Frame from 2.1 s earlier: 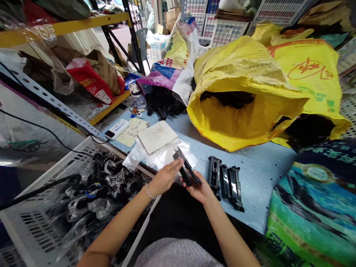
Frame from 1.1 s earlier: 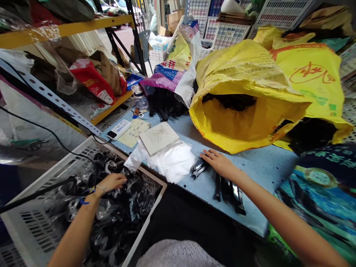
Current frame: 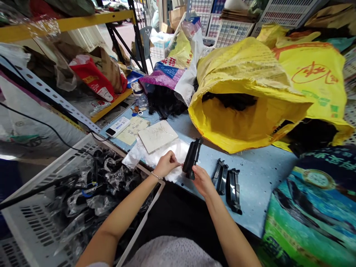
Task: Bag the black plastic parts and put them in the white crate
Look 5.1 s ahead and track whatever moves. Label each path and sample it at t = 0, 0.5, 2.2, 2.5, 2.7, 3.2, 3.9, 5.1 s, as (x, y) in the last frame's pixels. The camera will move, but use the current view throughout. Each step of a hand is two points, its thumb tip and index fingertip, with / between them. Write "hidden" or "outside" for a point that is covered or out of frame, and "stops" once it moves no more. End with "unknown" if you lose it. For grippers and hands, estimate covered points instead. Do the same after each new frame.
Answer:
black plastic part: (220, 177) (220, 177) (220, 177) (220, 177) (213, 172) (191, 160) (185, 167) hidden
black plastic part: (234, 190) (234, 190) (234, 190) (234, 190) (234, 190) (234, 190) (234, 190) (223, 185)
right hand: (191, 165)/(185, 164) (189, 167)/(185, 166) (198, 188)/(194, 182) (216, 184)/(215, 183) (215, 179)/(222, 181) (191, 169)/(187, 168) (186, 174)/(184, 176) (236, 181)/(227, 173)

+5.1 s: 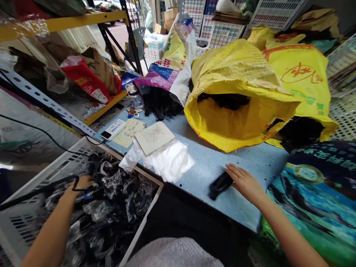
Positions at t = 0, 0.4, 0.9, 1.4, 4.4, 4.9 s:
black plastic part: (221, 184) (204, 161) (186, 152) (192, 156) hidden hidden
yellow woven sack of parts: (236, 94) (236, 94) (236, 94) (236, 94) (225, 106) (222, 106)
left hand: (99, 181)/(94, 185) (177, 161)/(177, 162) (173, 159)/(166, 157) (165, 160)/(167, 161) (218, 111)/(217, 109) unknown
right hand: (234, 180)/(224, 172) (205, 170)/(202, 167) (188, 160)/(183, 162) (196, 162)/(189, 162) (238, 140)/(236, 141) unknown

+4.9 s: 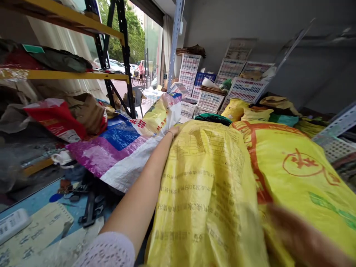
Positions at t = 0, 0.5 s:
yellow woven sack of parts: (205, 207) (204, 190)

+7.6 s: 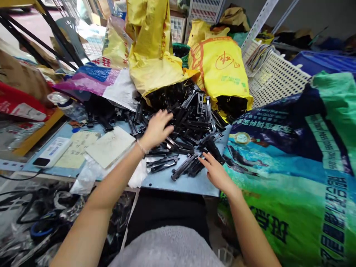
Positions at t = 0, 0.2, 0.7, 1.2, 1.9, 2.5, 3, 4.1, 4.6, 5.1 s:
black plastic part: hidden hidden (206, 157) (175, 178) (177, 175) (179, 172) (174, 178) (181, 175) stops
black plastic part: hidden hidden hidden (189, 150) (189, 150) (189, 150) (189, 150) (167, 167) (174, 175) hidden
black plastic part: hidden hidden hidden hidden hidden hidden hidden (209, 152) (213, 151) (183, 163)
left hand: (173, 131)/(174, 118) (183, 173)/(192, 162) (189, 148)/(193, 140) (181, 178)/(177, 164) (163, 173)/(192, 179) (188, 178)/(188, 160) (181, 168)/(181, 164) (167, 156)/(166, 146) (177, 165)/(174, 158) (186, 169)/(183, 151)
right hand: (209, 170)/(198, 158) (204, 168)/(200, 159) (210, 157)/(201, 158) (186, 172)/(185, 172) unknown

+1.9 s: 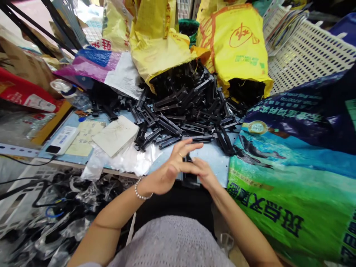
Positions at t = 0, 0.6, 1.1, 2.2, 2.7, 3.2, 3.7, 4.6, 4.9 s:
black plastic part: (197, 139) (197, 139) (197, 139) (173, 157) (180, 165) hidden hidden (182, 166) (182, 166)
black plastic part: hidden hidden hidden (219, 142) (223, 141) (192, 152) (182, 157) (161, 167) hidden
black plastic part: hidden hidden hidden hidden hidden hidden hidden (172, 131) (166, 157)
left hand: (169, 162)/(200, 169) (196, 168)/(196, 149) (187, 158)/(187, 154) (172, 145)/(172, 135) (183, 155)/(180, 147) (194, 159)/(191, 140) (188, 159)/(182, 141) (166, 157)/(161, 150) (166, 152)/(172, 147)

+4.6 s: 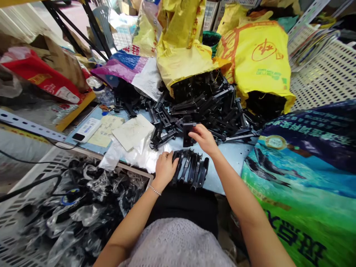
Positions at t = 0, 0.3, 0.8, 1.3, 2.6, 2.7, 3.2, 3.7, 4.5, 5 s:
black plastic part: (189, 134) (183, 158) (175, 159) (189, 143) hidden hidden hidden hidden hidden hidden
black plastic part: hidden hidden hidden hidden (176, 149) (180, 152) (174, 158) (183, 166) hidden hidden
black plastic part: hidden hidden hidden hidden hidden hidden hidden (217, 172) (178, 159) (167, 159)
clear plastic bag: hidden hidden hidden hidden hidden hidden hidden (157, 158) (143, 154) (146, 158)
left hand: (179, 159)/(175, 151) (184, 153)/(189, 149) (174, 149)/(180, 154) (178, 158)/(195, 149) (179, 152)/(180, 143) (184, 152)/(185, 146) (180, 150)/(181, 152) (181, 155)/(185, 162) (138, 155)/(137, 153) (139, 158)/(139, 156)
right hand: (188, 134)/(187, 133) (188, 148)/(188, 144) (178, 178)/(178, 179) (197, 158)/(196, 168) (189, 151)/(184, 154) (190, 153)/(186, 157) (180, 173)/(183, 178) (219, 175)/(218, 165) (180, 167)/(174, 167) (170, 166)/(164, 167)

